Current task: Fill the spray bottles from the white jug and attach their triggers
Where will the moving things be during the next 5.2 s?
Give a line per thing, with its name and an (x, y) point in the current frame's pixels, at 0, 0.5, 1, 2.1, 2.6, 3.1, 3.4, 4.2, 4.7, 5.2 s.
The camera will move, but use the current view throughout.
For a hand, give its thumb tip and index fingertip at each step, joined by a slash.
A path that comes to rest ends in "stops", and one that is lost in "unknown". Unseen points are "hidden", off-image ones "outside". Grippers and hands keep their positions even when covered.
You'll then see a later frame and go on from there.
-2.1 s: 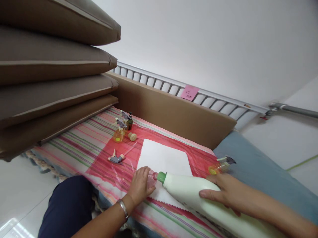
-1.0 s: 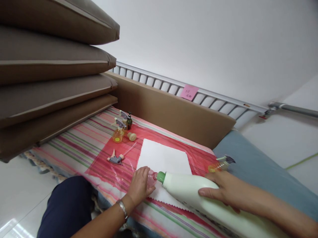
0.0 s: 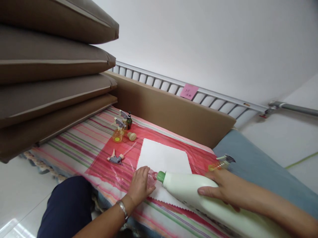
white detergent jug with green spout: (210, 202) (212, 209) (206, 194) (167, 149) stops
pink translucent spray bottle: (150, 178) (149, 176) (142, 172) (131, 176) (132, 175) (133, 174) (137, 174) (136, 175) (135, 176) (134, 174)
gray and pink spray trigger: (116, 159) (116, 159) (116, 159) (116, 159) (116, 159) (160, 135) (174, 148) (149, 162) (145, 163) (145, 159)
left hand: (151, 186)/(151, 168) (151, 186)/(149, 168) (144, 178)/(141, 162) (132, 186)/(129, 165) unknown
right hand: (200, 189)/(206, 191) (198, 192)/(205, 197) (210, 171)/(216, 188) (176, 155)/(182, 154) (123, 160)/(120, 157) (155, 138)/(155, 135) (166, 151)/(167, 147) (141, 166)/(142, 162) (139, 166)/(141, 163) (136, 163)/(140, 161)

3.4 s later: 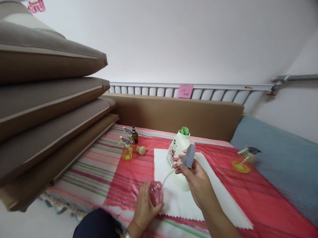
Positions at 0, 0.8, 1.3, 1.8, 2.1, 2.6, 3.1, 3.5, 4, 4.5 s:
pink translucent spray bottle: (157, 193) (156, 194) (155, 196) (153, 194) (154, 192) (154, 194) (149, 190) (152, 199) (153, 202) (153, 202)
gray and pink spray trigger: (188, 157) (166, 177) (162, 178) (161, 174) (161, 172) (161, 175) (159, 172) (155, 174) (154, 177) (152, 176)
left hand: (157, 200)/(152, 182) (159, 199)/(152, 180) (160, 200)/(152, 181) (158, 198)/(152, 180) (158, 198)/(151, 180) (159, 199)/(151, 180) (155, 192)/(150, 176) (156, 182)/(154, 178) (159, 185)/(156, 176) (157, 184)/(153, 173)
right hand: (181, 163)/(180, 157) (159, 184)/(159, 178) (156, 184)/(158, 179) (152, 181)/(156, 177) (157, 183)/(156, 175) (155, 184)/(155, 181) (153, 183)/(154, 178) (155, 187)/(154, 180) (156, 177)/(150, 173) (155, 177)/(150, 174)

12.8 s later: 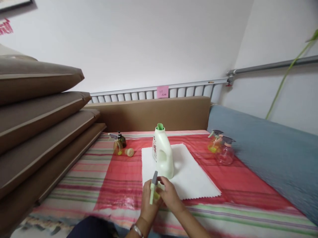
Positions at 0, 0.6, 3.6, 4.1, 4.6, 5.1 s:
white detergent jug with green spout: (162, 151) (162, 151) (167, 153) (202, 178) (192, 191) (188, 186)
yellow translucent spray bottle: (156, 194) (157, 194) (152, 186) (154, 185) stops
gray and pale yellow spray trigger: (154, 181) (160, 183) (128, 172) stops
left hand: (161, 193)/(156, 181) (159, 191)/(156, 180) (155, 191)/(149, 176) (158, 192)/(151, 176) stops
right hand: (156, 187)/(155, 181) (156, 188)/(155, 182) (169, 152)/(174, 154) (209, 174)/(213, 178) (194, 184)/(202, 194) (189, 180)/(200, 187)

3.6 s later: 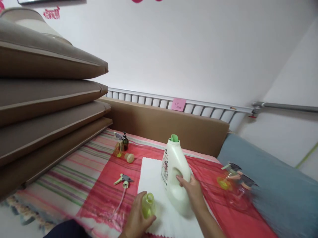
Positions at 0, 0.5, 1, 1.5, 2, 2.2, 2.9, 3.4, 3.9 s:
white detergent jug with green spout: (175, 174) (218, 225) outside (200, 231) (205, 229) (207, 228) (211, 227) stops
yellow translucent spray bottle: (148, 206) (151, 206) (152, 209) (154, 209) stops
left hand: (150, 215)/(147, 193) (154, 217)/(150, 194) (156, 222)/(152, 196) (156, 223)/(153, 196) (158, 224)/(153, 196) stops
right hand: (179, 175)/(183, 178) (231, 226)/(233, 231) (212, 233)/outside (206, 225)/outside (204, 218)/(219, 233) (203, 217)/(218, 231) (204, 214)/(217, 225) (205, 215)/(218, 225) (203, 214)/(215, 223)

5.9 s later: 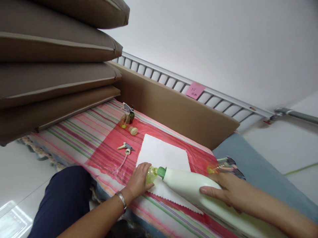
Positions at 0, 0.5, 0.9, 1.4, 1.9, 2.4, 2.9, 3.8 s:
white detergent jug with green spout: (209, 198) (209, 198) (209, 198) (201, 207) (184, 168) (176, 148) stops
yellow translucent spray bottle: (151, 175) (151, 175) (151, 175) (148, 172) (146, 173) (145, 172) (128, 164) (114, 164)
gray and pale yellow spray trigger: (127, 147) (127, 147) (127, 147) (127, 147) (127, 147) (127, 147) (127, 147) (144, 135)
left hand: (151, 185)/(152, 165) (151, 185)/(152, 165) (151, 185)/(152, 165) (150, 182)/(149, 163) (148, 181)/(146, 163) (148, 181)/(145, 161) (133, 173)/(128, 153) (118, 173)/(112, 153)
right hand: (201, 186)/(209, 192) (201, 186)/(208, 192) (200, 186)/(208, 191) (199, 188)/(206, 201) unknown

